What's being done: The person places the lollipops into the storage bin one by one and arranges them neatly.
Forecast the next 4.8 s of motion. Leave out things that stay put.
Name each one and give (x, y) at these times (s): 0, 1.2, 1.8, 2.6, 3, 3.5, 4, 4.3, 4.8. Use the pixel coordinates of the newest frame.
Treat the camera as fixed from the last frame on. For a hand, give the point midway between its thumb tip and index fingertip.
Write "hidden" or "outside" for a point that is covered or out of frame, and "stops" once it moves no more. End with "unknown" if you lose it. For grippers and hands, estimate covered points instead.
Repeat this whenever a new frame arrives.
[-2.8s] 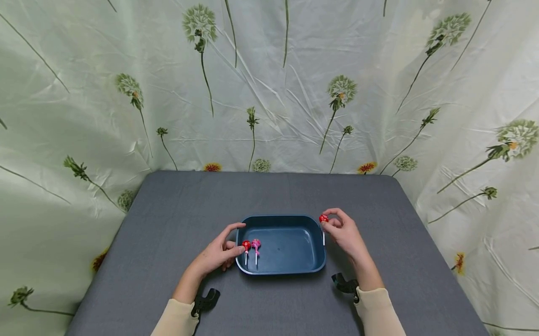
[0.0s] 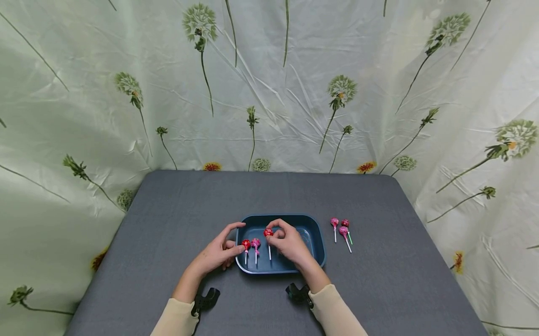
right hand: (263, 234) (259, 240) (258, 244) (259, 244) (259, 243) (261, 238) (272, 231) (280, 227) (295, 223)

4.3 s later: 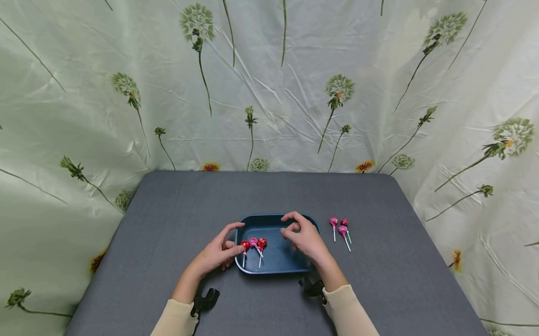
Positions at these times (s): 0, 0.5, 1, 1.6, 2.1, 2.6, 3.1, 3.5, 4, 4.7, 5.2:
right hand: (279, 227) (293, 223) (307, 217) (326, 213) (336, 210) (341, 208) (345, 210) (345, 214) (342, 219) stops

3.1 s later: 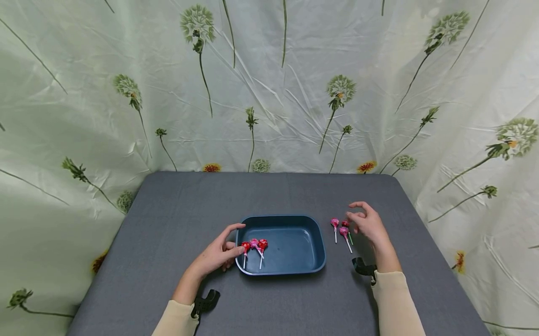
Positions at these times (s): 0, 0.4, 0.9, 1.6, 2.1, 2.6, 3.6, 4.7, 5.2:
dark red lollipop with green stick: (345, 224) (345, 224) (345, 224) (346, 225) (346, 225) (348, 223) (343, 221) (332, 220) (326, 220)
right hand: (347, 211) (346, 215) (344, 220) (344, 223) (344, 224) (346, 223) (341, 218) (329, 218) (323, 218)

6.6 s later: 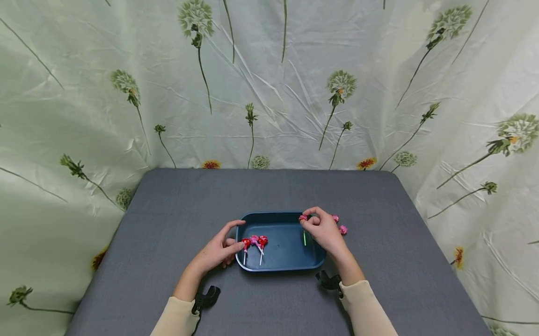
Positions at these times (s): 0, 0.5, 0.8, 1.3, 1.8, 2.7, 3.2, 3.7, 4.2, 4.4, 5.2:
dark red lollipop with green stick: (303, 220) (294, 223) (288, 226) (280, 231) (275, 236) (273, 242) stops
right hand: (299, 221) (291, 223) (285, 225) (276, 231) (271, 236) (268, 243) (269, 243) (269, 244) (270, 240) (272, 234) (296, 219)

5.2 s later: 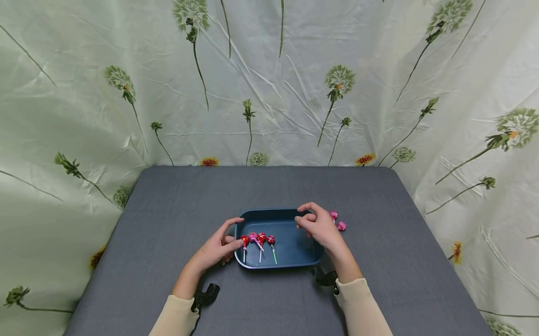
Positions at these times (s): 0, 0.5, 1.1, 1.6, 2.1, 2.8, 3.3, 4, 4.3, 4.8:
right hand: (295, 217) (309, 214) (327, 213) (337, 213) (342, 216) (340, 223) stops

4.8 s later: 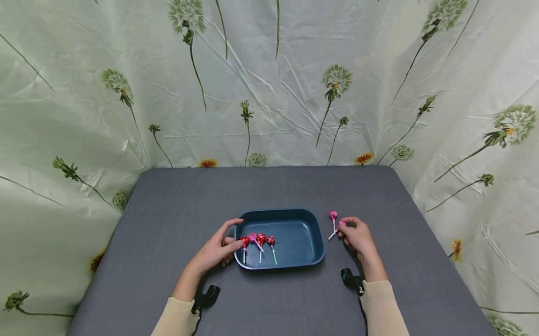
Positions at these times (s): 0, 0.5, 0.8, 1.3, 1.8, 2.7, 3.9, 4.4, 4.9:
pink lollipop with white stick: (341, 226) (341, 221) (340, 218) (333, 215) (320, 217) (301, 224) (286, 234) (281, 238) (279, 240)
right hand: (339, 225) (339, 220) (338, 218) (330, 215) (317, 216) (297, 223) (281, 233) (276, 239) (274, 242)

